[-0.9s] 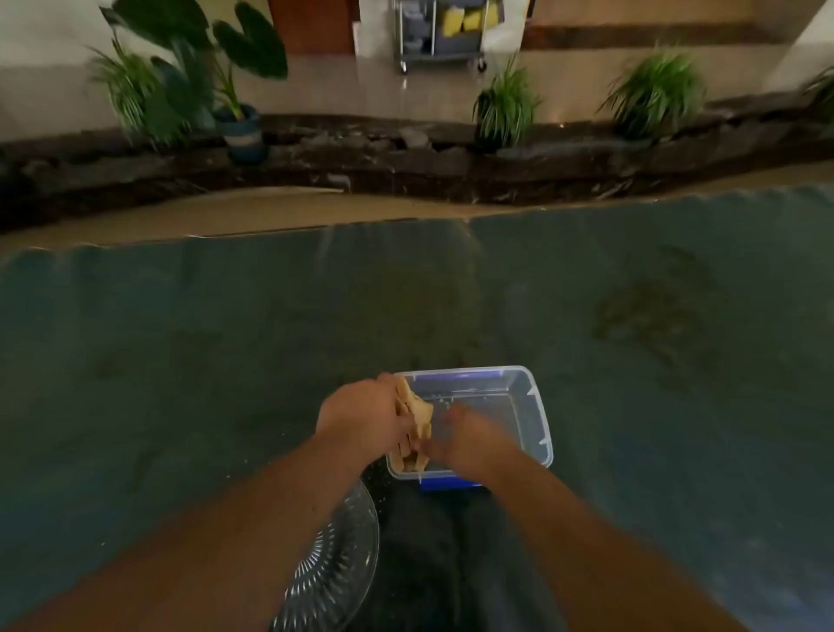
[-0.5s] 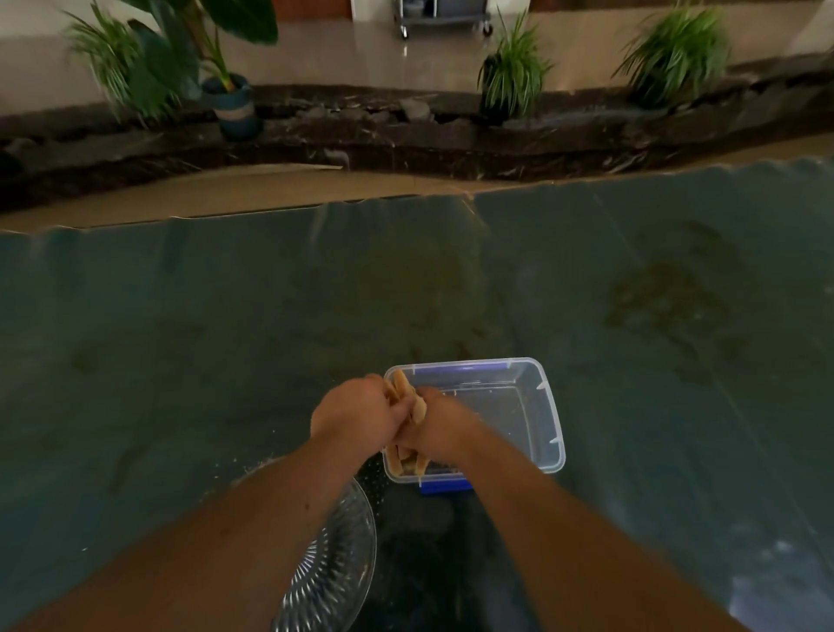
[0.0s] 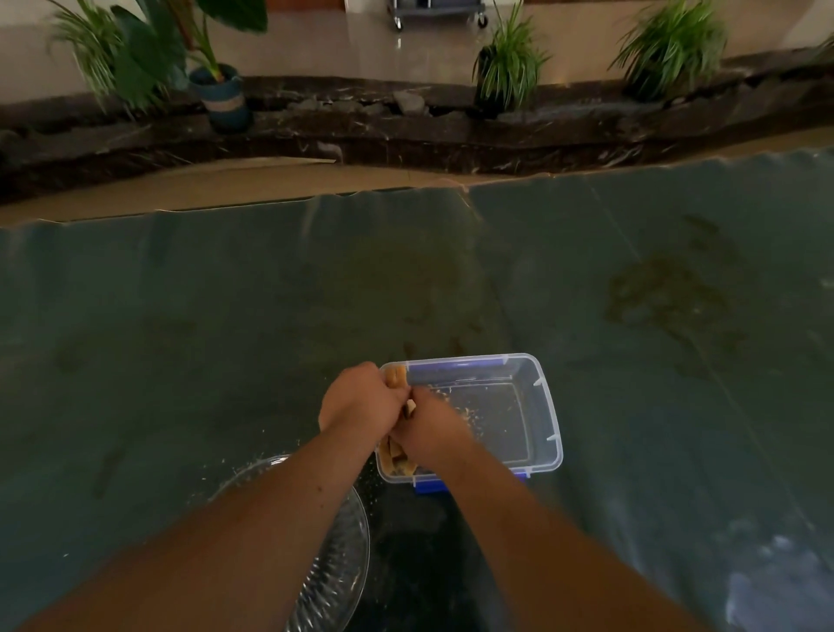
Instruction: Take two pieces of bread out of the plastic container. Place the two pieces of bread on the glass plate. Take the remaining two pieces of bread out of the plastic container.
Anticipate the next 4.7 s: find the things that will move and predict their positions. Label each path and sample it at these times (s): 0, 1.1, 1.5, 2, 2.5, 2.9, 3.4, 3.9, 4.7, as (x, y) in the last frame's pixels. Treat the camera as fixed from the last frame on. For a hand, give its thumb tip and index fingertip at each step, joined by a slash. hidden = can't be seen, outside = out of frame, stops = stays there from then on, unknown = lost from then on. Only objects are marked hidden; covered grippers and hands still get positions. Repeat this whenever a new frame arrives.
slice of bread: (396, 378) (400, 350) (297, 446) (198, 578) (207, 580) (202, 538) (216, 518) stops
slice of bread: (409, 407) (418, 382) (322, 390) (279, 511) (296, 513) (274, 535) (302, 495) (310, 511) (310, 511)
slice of bread: hidden (380, 439) (380, 439) (380, 439) (380, 439) (380, 439) (380, 439) (380, 439) (375, 410)
slice of bread: hidden (394, 437) (394, 437) (394, 437) (394, 437) (394, 437) (394, 437) (394, 437) (407, 428)
left hand: (405, 379)/(386, 391) (414, 347)/(399, 330) (304, 386)/(302, 377) (184, 543)/(207, 506) (191, 539)/(208, 509) (231, 565)/(220, 524) (237, 573)/(253, 523) (300, 468)/(293, 468) (383, 397)/(373, 401)
right hand: (387, 409)/(393, 413) (393, 394)/(414, 341) (298, 394)/(292, 392) (294, 490)/(290, 491) (314, 491)/(314, 489) (298, 576)/(290, 527) (315, 544)/(292, 505) (368, 415)/(390, 398) (422, 419)/(418, 418)

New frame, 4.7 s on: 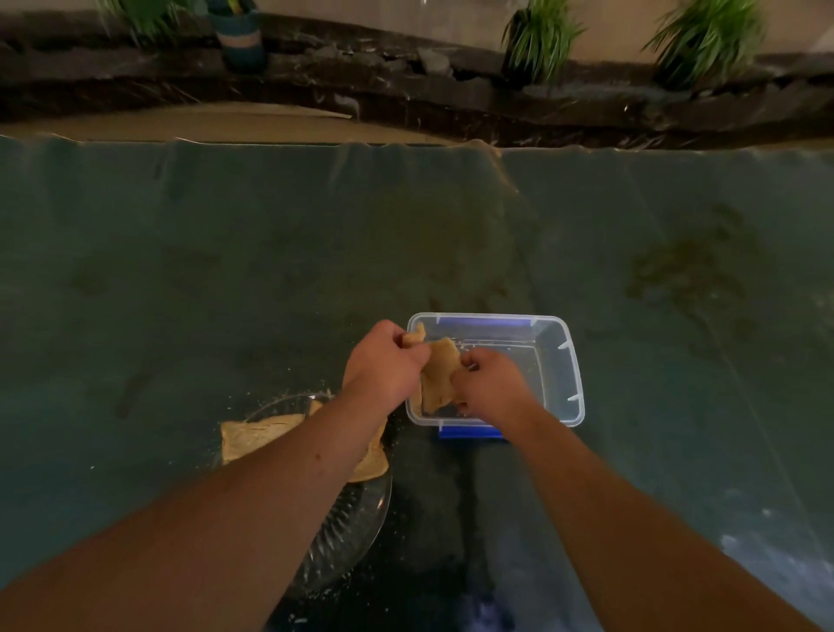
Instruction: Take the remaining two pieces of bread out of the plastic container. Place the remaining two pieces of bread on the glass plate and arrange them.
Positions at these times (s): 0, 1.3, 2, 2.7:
slice of bread: (414, 352) (278, 505) (275, 537) (280, 520)
slice of bread: (440, 374) (330, 510) (326, 550) (326, 536)
left hand: (422, 341)/(412, 344) (269, 510)/(255, 462) (278, 523)/(276, 473) (281, 549)/(271, 508)
right hand: (454, 368)/(450, 367) (330, 497)/(336, 458) (331, 506)/(318, 475) (326, 543)/(338, 496)

